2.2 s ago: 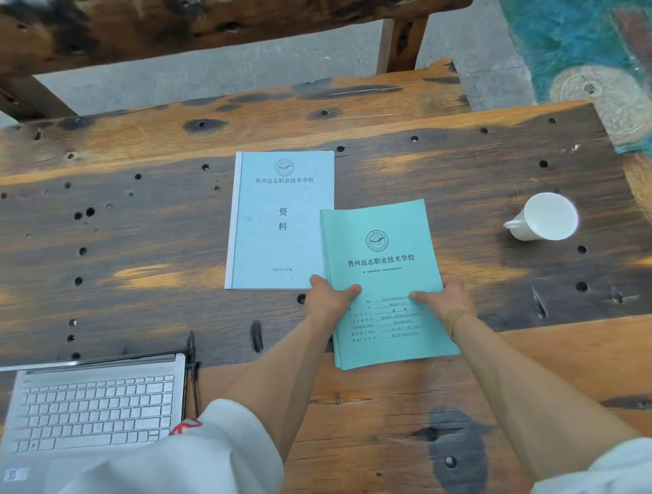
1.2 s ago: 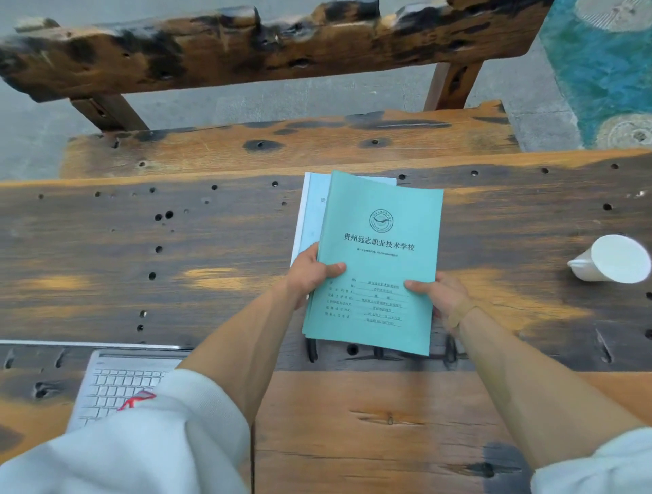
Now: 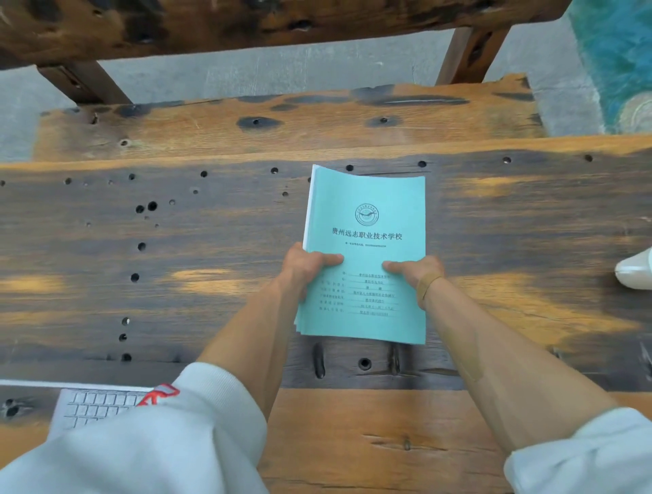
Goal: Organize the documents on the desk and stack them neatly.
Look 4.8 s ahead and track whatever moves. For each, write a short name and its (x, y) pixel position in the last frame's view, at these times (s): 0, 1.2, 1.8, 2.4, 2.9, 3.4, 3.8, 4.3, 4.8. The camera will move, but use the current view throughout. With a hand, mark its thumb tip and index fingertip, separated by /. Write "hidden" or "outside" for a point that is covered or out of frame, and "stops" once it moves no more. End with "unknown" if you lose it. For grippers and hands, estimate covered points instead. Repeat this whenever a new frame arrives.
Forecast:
teal-covered booklets: (365, 255) outside outside outside outside outside outside outside outside
light blue booklet: hidden outside (478, 442) outside outside outside (494, 437) hidden hidden
left hand: (344, 260)/(324, 255) outside outside/(396, 493) outside outside outside outside/(378, 479) outside outside
right hand: (378, 264)/(403, 265) outside outside/(544, 471) outside outside outside outside outside outside

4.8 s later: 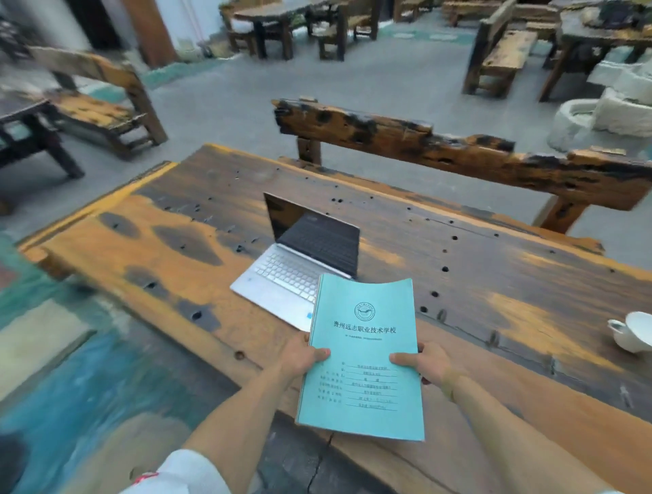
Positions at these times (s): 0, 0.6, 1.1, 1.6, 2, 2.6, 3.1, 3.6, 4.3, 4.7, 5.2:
teal-covered booklets: (364, 354) (165, 371) (12, 402) outside (1, 305) (41, 231) (65, 204) (78, 211) (100, 224) (107, 229) (107, 228)
left hand: (327, 349)/(320, 343) (132, 389)/(123, 383) outside outside outside (14, 245)/(14, 245) (55, 210)/(53, 207) (71, 212)/(76, 210) (87, 223)/(92, 220) (91, 224)/(97, 225) (92, 225)/(95, 226)
right hand: (391, 358)/(394, 352) (203, 359)/(204, 351) (45, 383)/(56, 377) outside/(15, 354) (30, 294)/(43, 293) (68, 227)/(74, 226) (93, 211)/(101, 209) (93, 222)/(100, 221) (107, 230)/(115, 231) (112, 232)/(121, 238) (115, 230)/(122, 233)

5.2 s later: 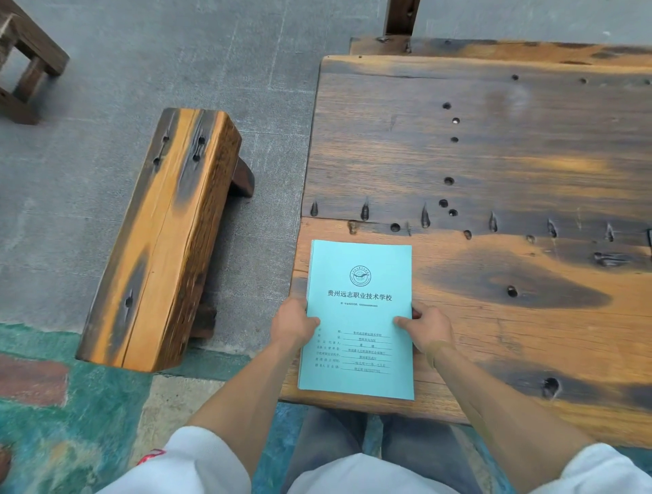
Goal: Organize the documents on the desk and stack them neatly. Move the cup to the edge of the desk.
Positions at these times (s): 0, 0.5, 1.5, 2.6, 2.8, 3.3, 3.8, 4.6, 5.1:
teal-covered booklets: (359, 317) (358, 317) (385, 376) hidden hidden hidden hidden hidden hidden
left hand: (313, 318)/(312, 315) (313, 320)/(305, 307) (484, 343)/(469, 273) outside outside outside outside outside outside
right hand: (396, 320)/(398, 315) (396, 324)/(397, 311) (612, 394)/(651, 346) outside outside outside outside outside outside

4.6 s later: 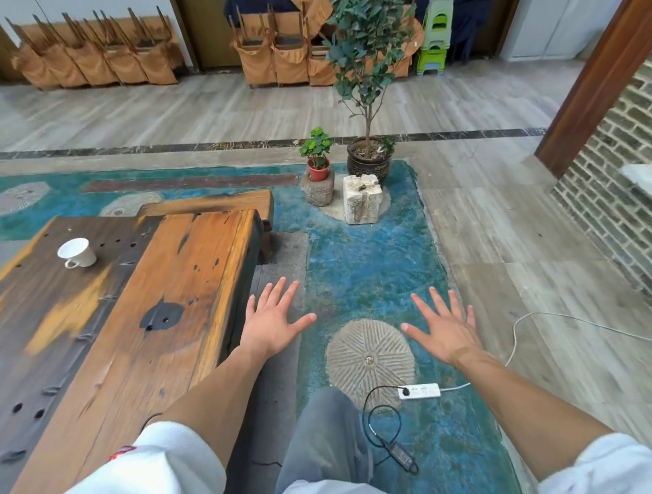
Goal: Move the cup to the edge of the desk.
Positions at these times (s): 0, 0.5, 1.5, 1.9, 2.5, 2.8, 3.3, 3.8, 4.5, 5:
white cup: (77, 253) (77, 253) (77, 253) (77, 253) (77, 253) (77, 253) (77, 253) (77, 252) (103, 220) (164, 210)
left hand: (314, 312)/(295, 280) (293, 267)/(276, 245) (155, 227)/(128, 224) (128, 229)/(96, 237) (116, 227)/(85, 242) (107, 235)/(77, 251) (80, 258)/(61, 271) (68, 265)/(74, 266) (95, 233)/(102, 236) (157, 223)/(160, 222)
right hand: (404, 323)/(415, 293) (370, 273)/(380, 251) (199, 201)/(197, 188) (162, 198)/(153, 190) (136, 200)/(123, 199) (124, 210)/(113, 209) (104, 238)/(93, 235) (90, 252)/(72, 249) (119, 221)/(97, 213) (177, 212)/(155, 205)

